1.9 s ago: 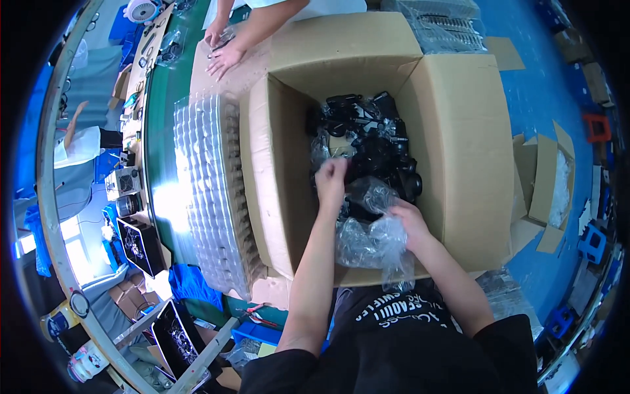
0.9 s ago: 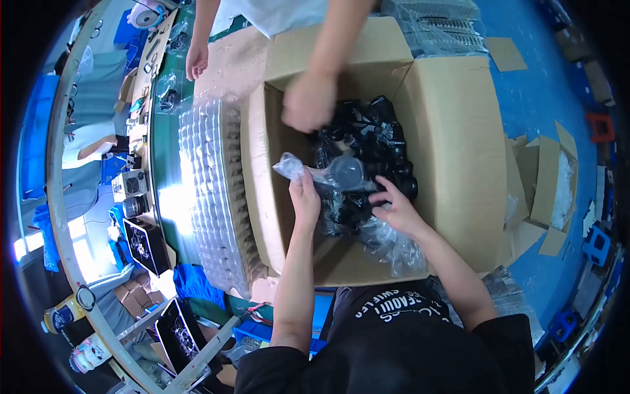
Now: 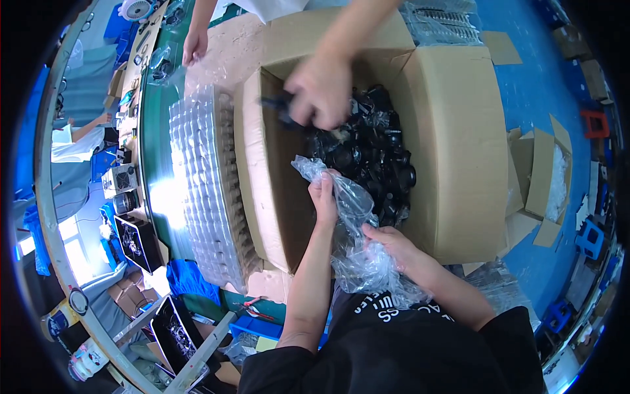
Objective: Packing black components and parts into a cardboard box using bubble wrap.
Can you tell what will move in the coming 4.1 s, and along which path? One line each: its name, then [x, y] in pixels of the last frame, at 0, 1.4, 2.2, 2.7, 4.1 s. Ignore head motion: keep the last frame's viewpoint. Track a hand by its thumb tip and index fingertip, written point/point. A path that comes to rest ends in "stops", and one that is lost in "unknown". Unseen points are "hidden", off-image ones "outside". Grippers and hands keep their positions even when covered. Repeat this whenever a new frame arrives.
bunch of clear plastic bags: [370, 268] [396, 248] [404, 219] [391, 222] [394, 240]
black part in clear bag: [348, 201] [349, 206] [388, 190] hidden hidden
black part in clear bag: hidden hidden [316, 156] [316, 175] [381, 196]
left hand: [332, 173]/[343, 175] [315, 172]/[324, 177] [319, 146]/[319, 147] [318, 175]/[321, 180] [386, 199]/[389, 204]
right hand: [372, 226]/[368, 242] [367, 226]/[372, 226] [398, 235]/[403, 239] [399, 241]/[404, 242] [383, 237]/[388, 246]

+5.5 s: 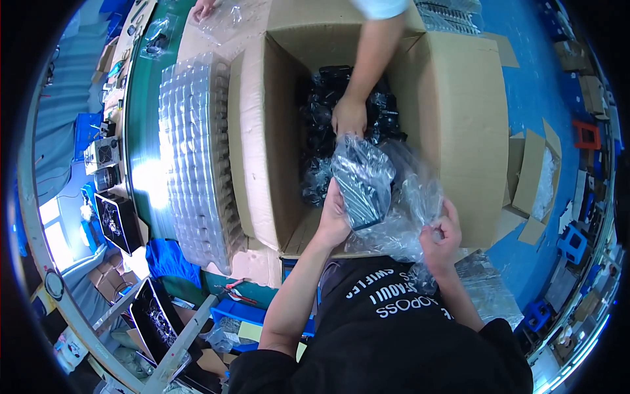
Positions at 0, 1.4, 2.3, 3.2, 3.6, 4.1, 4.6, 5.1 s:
bunch of clear plastic bags: [406, 217] [382, 233] [357, 236] [376, 255] [376, 235] [363, 230] [362, 220] [363, 211]
black part in clear bag: hidden hidden [361, 104] [348, 208] [353, 190] hidden hidden hidden
black part in clear bag: hidden hidden hidden hidden hidden [339, 110] [330, 118] [347, 141]
left hand: [370, 204]/[358, 176] [372, 220]/[366, 221] [355, 108]/[355, 110] [331, 145]/[340, 156] [321, 154]/[338, 159] [342, 122]/[338, 113] [341, 125]/[341, 126] [321, 141]/[325, 142]
right hand: [432, 223]/[429, 216] [367, 202]/[360, 215] [376, 234]/[383, 238] [371, 225]/[380, 234] [376, 212]/[387, 218] [382, 243]/[380, 240] [384, 227]/[388, 228] [370, 204]/[376, 182]

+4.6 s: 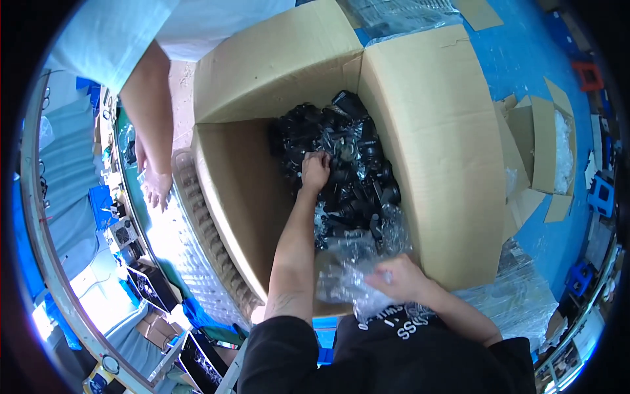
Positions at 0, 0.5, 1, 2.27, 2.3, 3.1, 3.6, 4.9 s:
bunch of clear plastic bags: [354, 276] [359, 260] [356, 306] [358, 306] [360, 304] [368, 269] [351, 274] [370, 283]
black part in clear bag: [319, 156] [318, 209] [324, 267] [359, 231] [359, 231] hidden hidden hidden
black part in clear bag: hidden hidden hidden hidden hidden [329, 152] [318, 231] hidden
left hand: [332, 160]/[332, 161] [292, 216]/[297, 215] [280, 220]/[286, 223] [361, 246]/[374, 250] [352, 234]/[358, 235] [332, 164]/[332, 164] [264, 208]/[270, 207] [335, 173]/[327, 161]
right hand: [377, 280]/[383, 278] [364, 255]/[369, 228] [346, 296]/[334, 272] [368, 302]/[375, 300] [369, 303]/[375, 301] [392, 272]/[388, 253] [366, 262]/[370, 251] [386, 277]/[391, 274]

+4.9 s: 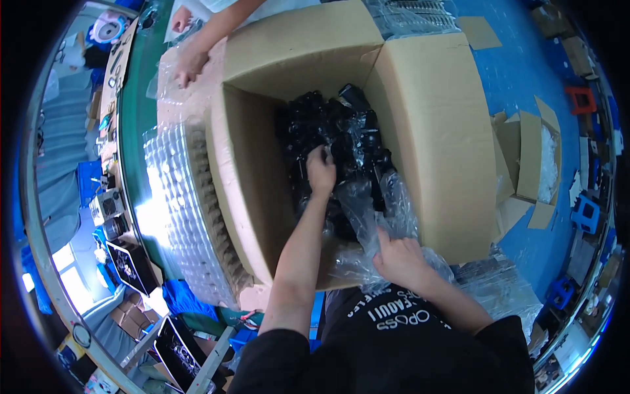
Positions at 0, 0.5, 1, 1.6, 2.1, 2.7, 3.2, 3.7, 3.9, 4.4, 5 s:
bunch of clear plastic bags: [366, 260] [363, 251] [345, 272] [338, 279] [350, 279] [351, 268] [360, 291] [352, 282] [353, 276] [363, 286] [347, 291]
black part in clear bag: hidden [358, 137] [348, 163] [347, 204] hidden hidden hidden hidden hidden hidden hidden
black part in clear bag: hidden hidden hidden hidden [346, 139] [353, 152] [324, 249] [341, 226] [343, 201] [343, 186] [332, 204]
left hand: [330, 159]/[324, 148] [358, 141]/[359, 132] [331, 151]/[329, 156] [352, 245]/[351, 246] [349, 153]/[349, 150] [339, 151]/[342, 154] [288, 187]/[294, 204] [325, 181]/[336, 189] [345, 211]/[360, 217] [350, 214]/[352, 218] [342, 245]/[331, 252]
right hand: [383, 254]/[387, 252] [379, 257]/[383, 255] [370, 257]/[366, 255] [346, 227]/[336, 242] [357, 251]/[347, 240] [365, 242]/[358, 237] [366, 226]/[355, 252] [361, 236]/[365, 255] [360, 228]/[359, 245] [372, 237]/[372, 253] [345, 233]/[331, 238]

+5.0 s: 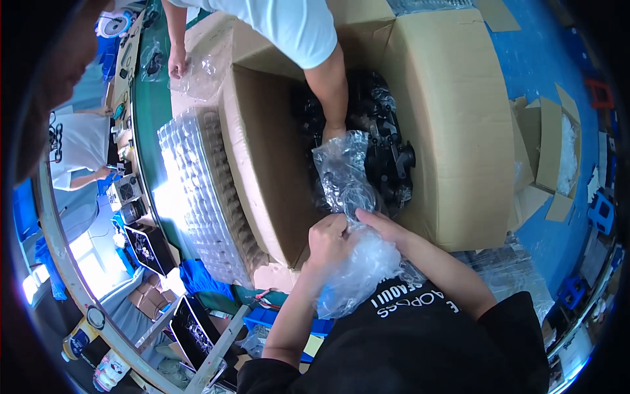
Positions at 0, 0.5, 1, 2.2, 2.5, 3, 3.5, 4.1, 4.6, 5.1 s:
bunch of clear plastic bags: [360, 270] [367, 278] [369, 253] [363, 263] [354, 265] [358, 272] [383, 263] [361, 251] [360, 235] [371, 255]
black part in clear bag: [346, 181] [345, 186] [362, 177] hidden hidden hidden hidden hidden hidden hidden
black part in clear bag: [383, 98] [383, 98] [383, 98] [383, 98] [383, 98] [383, 98] [378, 94] [343, 145] [349, 193] [363, 191]
left hand: [356, 223]/[345, 229] [363, 252]/[355, 254] [351, 187]/[356, 187] [317, 163]/[321, 161] [324, 166]/[346, 168] [341, 180]/[340, 178] [388, 114]/[385, 113] [312, 150]/[313, 150] [302, 179]/[311, 179] [347, 172]/[350, 181]
right hand: [359, 211]/[346, 216] [371, 227]/[356, 227] [379, 216]/[371, 213] [362, 216]/[366, 221] [360, 221]/[359, 232] [363, 247]/[366, 252] [389, 246]/[381, 244] [375, 228]/[368, 229] [395, 178]/[356, 192] [395, 215]/[386, 221]

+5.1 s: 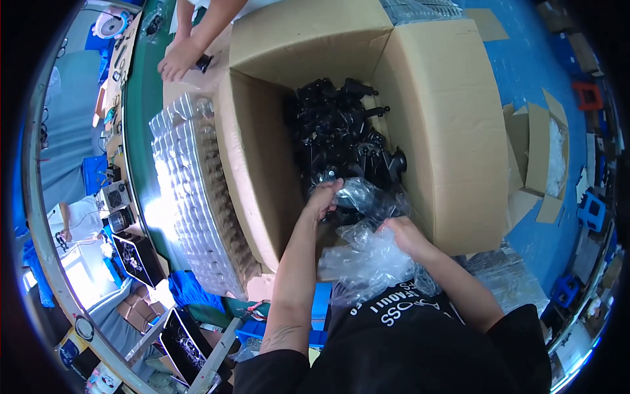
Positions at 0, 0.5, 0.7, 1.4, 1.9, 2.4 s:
bunch of clear plastic bags: [368, 262] [365, 270] [367, 282] [382, 260] [384, 261] [372, 247]
black part in clear bag: hidden hidden hidden [336, 180] [333, 182] [359, 190]
left hand: [342, 180]/[345, 188] [355, 208]/[359, 218] [384, 211]/[396, 217] [321, 190]/[319, 190] [326, 158]/[342, 155] [360, 190]/[364, 178]
right hand: [391, 221]/[383, 228] [383, 239]/[375, 247] [373, 255]/[368, 262] [389, 232]/[397, 241] [387, 245]/[396, 244] [389, 219]/[391, 221]

